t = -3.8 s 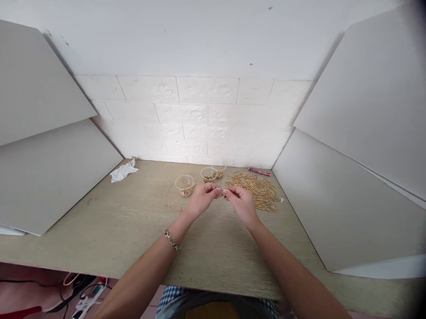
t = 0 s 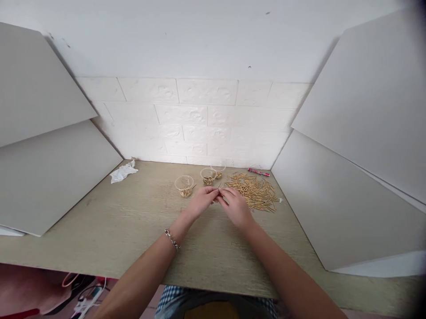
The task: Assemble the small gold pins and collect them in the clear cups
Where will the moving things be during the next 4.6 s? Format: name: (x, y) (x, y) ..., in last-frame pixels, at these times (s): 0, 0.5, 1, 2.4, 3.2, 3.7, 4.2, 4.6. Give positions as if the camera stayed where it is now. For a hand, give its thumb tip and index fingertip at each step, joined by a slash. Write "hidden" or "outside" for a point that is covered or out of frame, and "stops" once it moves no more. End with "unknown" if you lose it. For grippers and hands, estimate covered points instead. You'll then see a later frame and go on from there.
small gold pin fitting: hidden hidden hidden hidden hidden hidden (189, 181) (213, 179)
left hand: (220, 191)/(223, 196) (217, 186)/(220, 195) (215, 184)/(218, 194) (223, 192)/(222, 189) unknown
right hand: (219, 196)/(215, 192) (223, 195)/(224, 200) (222, 194)/(224, 199) (235, 185)/(234, 189) (187, 184)/(184, 184) (187, 194)/(184, 188) (189, 183)/(187, 183) (216, 177)/(214, 178)

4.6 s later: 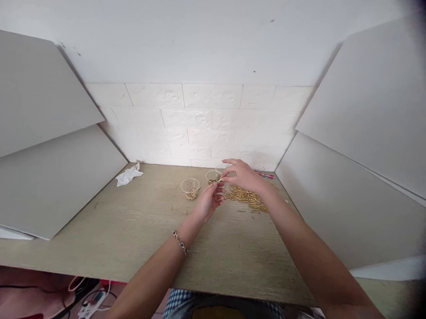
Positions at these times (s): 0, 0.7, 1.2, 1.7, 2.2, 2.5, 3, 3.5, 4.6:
small gold pin fitting: (219, 182) hidden hidden (228, 195) stops
left hand: (220, 184)/(224, 186) (239, 218)/(239, 223) (239, 220)/(238, 224) (230, 194)/(230, 201) (229, 193)/(231, 199) (229, 193)/(230, 199) (228, 194)/(230, 198) (227, 197)/(229, 202) (227, 197)/(229, 203)
right hand: (222, 179)/(221, 181) (217, 180)/(213, 179) (216, 185)/(213, 179) (230, 178)/(227, 180) (231, 193)/(230, 193) (232, 193)/(230, 193) (232, 194)/(230, 193) (232, 196)/(228, 197) (232, 197)/(229, 198)

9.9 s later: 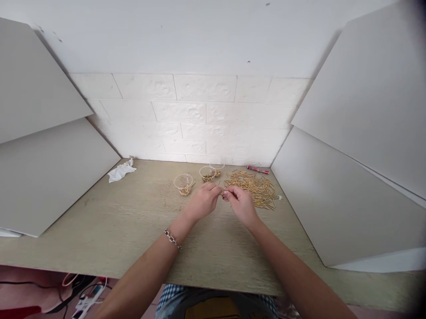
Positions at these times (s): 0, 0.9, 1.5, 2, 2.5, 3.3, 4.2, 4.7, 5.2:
left hand: (219, 193)/(221, 196) (220, 191)/(224, 191) (223, 189)/(226, 193) (223, 189)/(224, 192) (224, 190)/(225, 194) (224, 187)/(225, 194) (223, 189)/(224, 188) (224, 192)/(227, 193) (221, 201)/(225, 201)
right hand: (226, 193)/(222, 194) (226, 191)/(222, 189) (227, 191)/(222, 187) (225, 193)/(219, 185) (225, 193)/(219, 184) (222, 188)/(220, 192) (227, 188)/(228, 190) (228, 186)/(227, 192) (224, 197)/(223, 202)

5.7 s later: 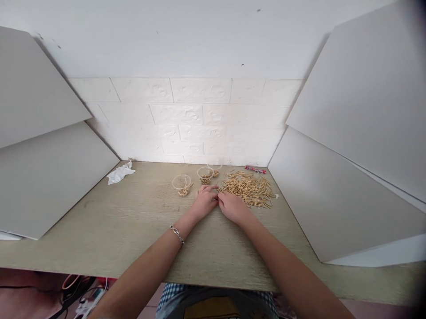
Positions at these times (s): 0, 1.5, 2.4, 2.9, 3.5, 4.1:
left hand: (217, 201)/(220, 203) (208, 189)/(218, 185) (220, 191)/(222, 190) (221, 193)/(223, 193) (220, 194)/(222, 194) (210, 192)/(219, 189)
right hand: (220, 199)/(219, 202) (225, 188)/(221, 192) (224, 189)/(222, 194) (224, 189)/(226, 197) (223, 191)/(224, 198) (221, 196)/(218, 199)

